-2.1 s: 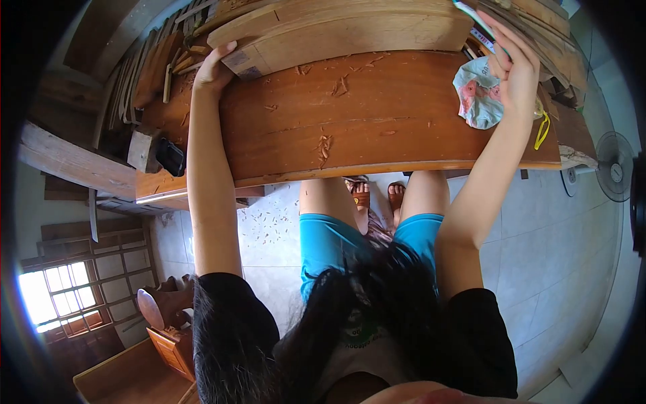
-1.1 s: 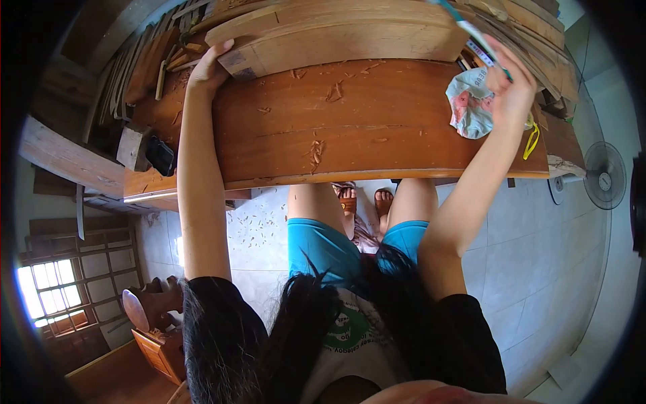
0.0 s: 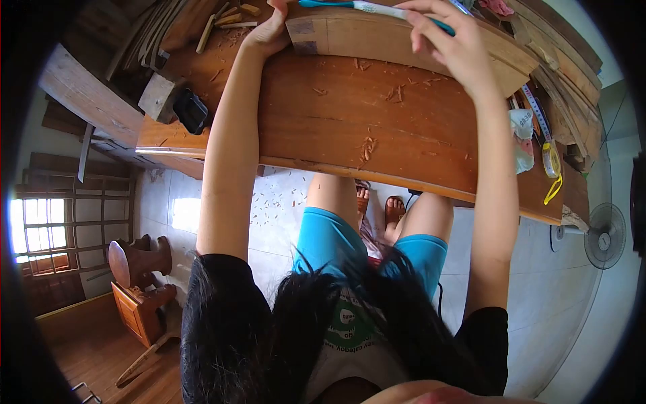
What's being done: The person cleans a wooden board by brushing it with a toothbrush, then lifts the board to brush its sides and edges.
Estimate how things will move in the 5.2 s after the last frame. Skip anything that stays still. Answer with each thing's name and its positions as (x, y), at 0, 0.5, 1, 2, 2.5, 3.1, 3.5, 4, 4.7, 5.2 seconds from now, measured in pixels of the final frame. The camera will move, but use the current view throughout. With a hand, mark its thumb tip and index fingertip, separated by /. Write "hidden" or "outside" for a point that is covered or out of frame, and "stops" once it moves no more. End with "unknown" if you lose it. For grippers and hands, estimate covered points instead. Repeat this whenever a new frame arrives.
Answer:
curved wooden board: (409, 35) (409, 36) (406, 38) (399, 28) stops
teal and white toothbrush: (373, 9) (355, 23) (373, 22) (384, 17) (398, 15) (414, 17) (411, 21) (448, 21) (453, 25) (417, 27)
left hand: (263, 4)/(312, 2) outside/(314, 6) outside/(318, 0) outside outside outside outside outside stops
right hand: (409, 9)/(400, 12) (390, 26)/(382, 21) (409, 25)/(399, 19) (415, 25)/(407, 24) (424, 26)/(415, 26) (435, 29)/(426, 28) (441, 31)/(434, 29) (465, 33)/(458, 31) (471, 37)/(463, 39) (431, 41)/(421, 35)

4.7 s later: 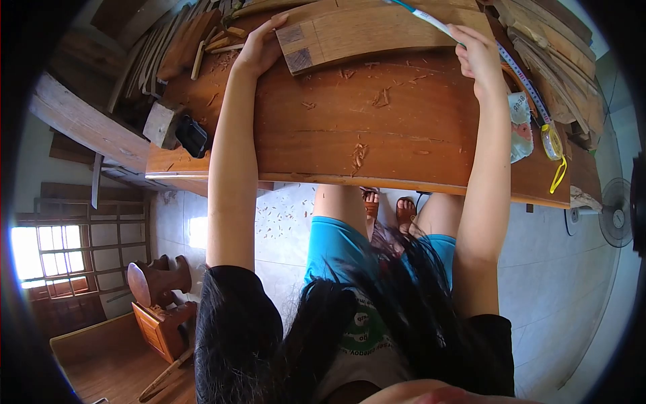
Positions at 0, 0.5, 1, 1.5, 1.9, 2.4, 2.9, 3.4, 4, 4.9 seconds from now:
teal and white toothbrush: (430, 19) (393, 27) (402, 23) (412, 21) (433, 20) (459, 24) (477, 27) (480, 30) (480, 33) (358, 40)
right hand: (449, 27)/(443, 31) (410, 39)/(400, 35) (419, 31)/(408, 15) (425, 29)/(418, 14) (444, 27)/(439, 11) (461, 31)/(456, 18) (478, 35)/(475, 24) (486, 39)/(484, 35) (479, 41)/(477, 49) (376, 54)/(377, 64)

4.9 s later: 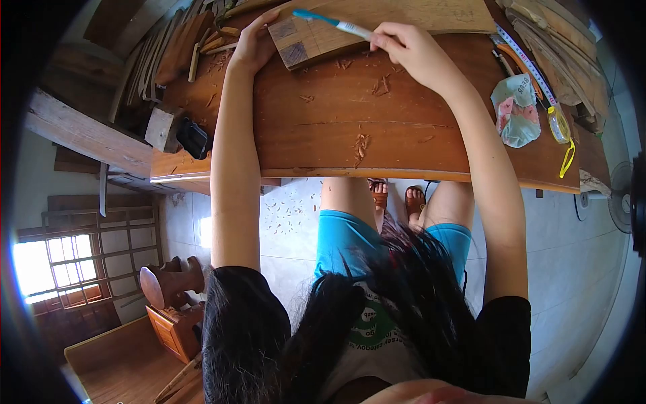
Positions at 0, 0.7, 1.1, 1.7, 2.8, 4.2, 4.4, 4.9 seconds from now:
teal and white toothbrush: (351, 29) (341, 27) (340, 36) (360, 25) (378, 37) (389, 43) (400, 19) (398, 43)
right hand: (371, 42)/(374, 52) (359, 42)/(365, 50) (361, 45)/(369, 54) (380, 38)/(383, 50) (400, 40)/(403, 55) (414, 46)/(416, 64) (414, 33)/(418, 49) (421, 44)/(423, 59)

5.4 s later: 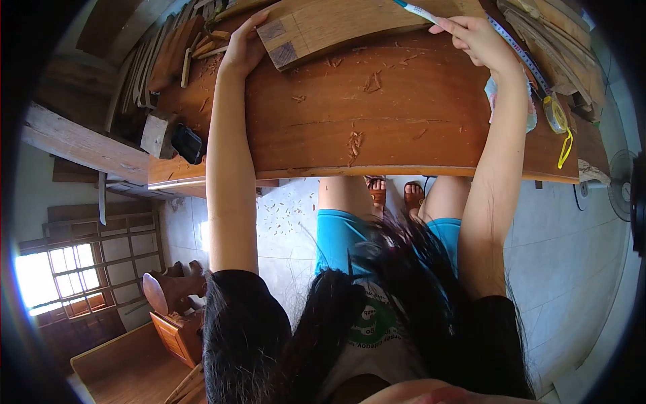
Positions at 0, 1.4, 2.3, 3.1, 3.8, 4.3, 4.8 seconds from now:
teal and white toothbrush: (421, 12) (438, 11) (422, 27) (441, 13) (453, 11) (455, 12) (469, 13)
right hand: (434, 26)/(432, 34) (446, 28)/(442, 36) (442, 29)/(441, 42) (455, 24)/(466, 49) (462, 18)/(461, 31) (455, 17)/(468, 42) (472, 22)/(479, 45)

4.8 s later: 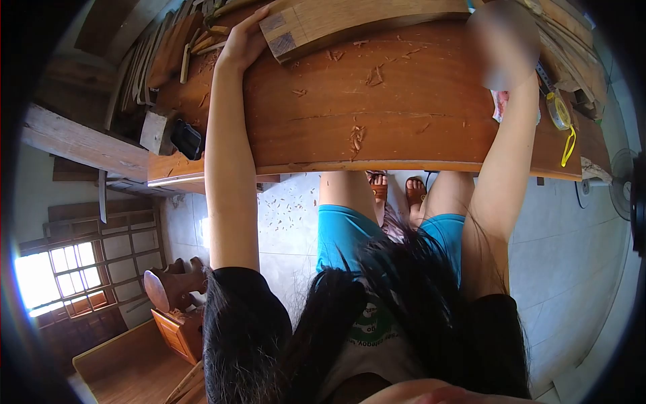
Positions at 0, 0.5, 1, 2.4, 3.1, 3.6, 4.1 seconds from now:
curved wooden board: (364, 9) (364, 8) (364, 9) (366, 6) (334, 8) (278, 15) outside
teal and white toothbrush: (471, 8) (476, 13) (470, 15) (480, 9) (347, 7) (424, 80) (480, 96)
right hand: (475, 17)/(481, 39) (481, 24)/(485, 45) (481, 27)/(486, 48) (481, 18)/(487, 33) (379, 21)/outside (387, 38)/outside (390, 19)/outside

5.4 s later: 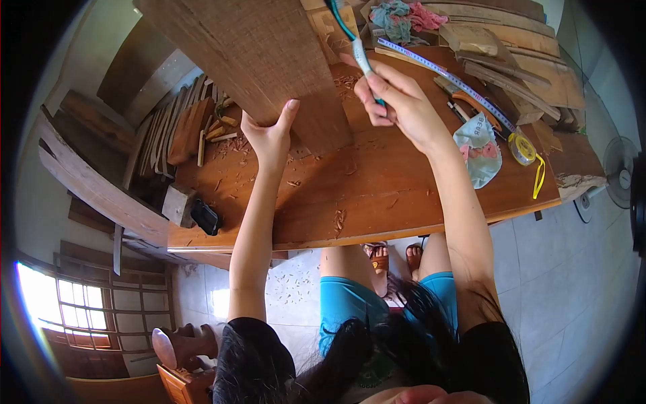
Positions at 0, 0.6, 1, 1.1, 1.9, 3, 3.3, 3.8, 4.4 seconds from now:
curved wooden board: (264, 56) (273, 57) (276, 68) (276, 69) (280, 71) (278, 71) (276, 70) (277, 69) (282, 72)
teal and white toothbrush: (358, 50) (346, 57) (351, 100) (350, 95) (353, 104) (370, 139) (369, 138) (373, 134) (358, 110)
right hand: (368, 77)/(347, 67) (365, 79)/(344, 74) (359, 104)/(354, 116) (360, 100)/(355, 112) (360, 121)/(359, 134) (365, 146)/(378, 153) (366, 141)/(376, 150) (378, 143)/(390, 149) (361, 105)/(359, 125)

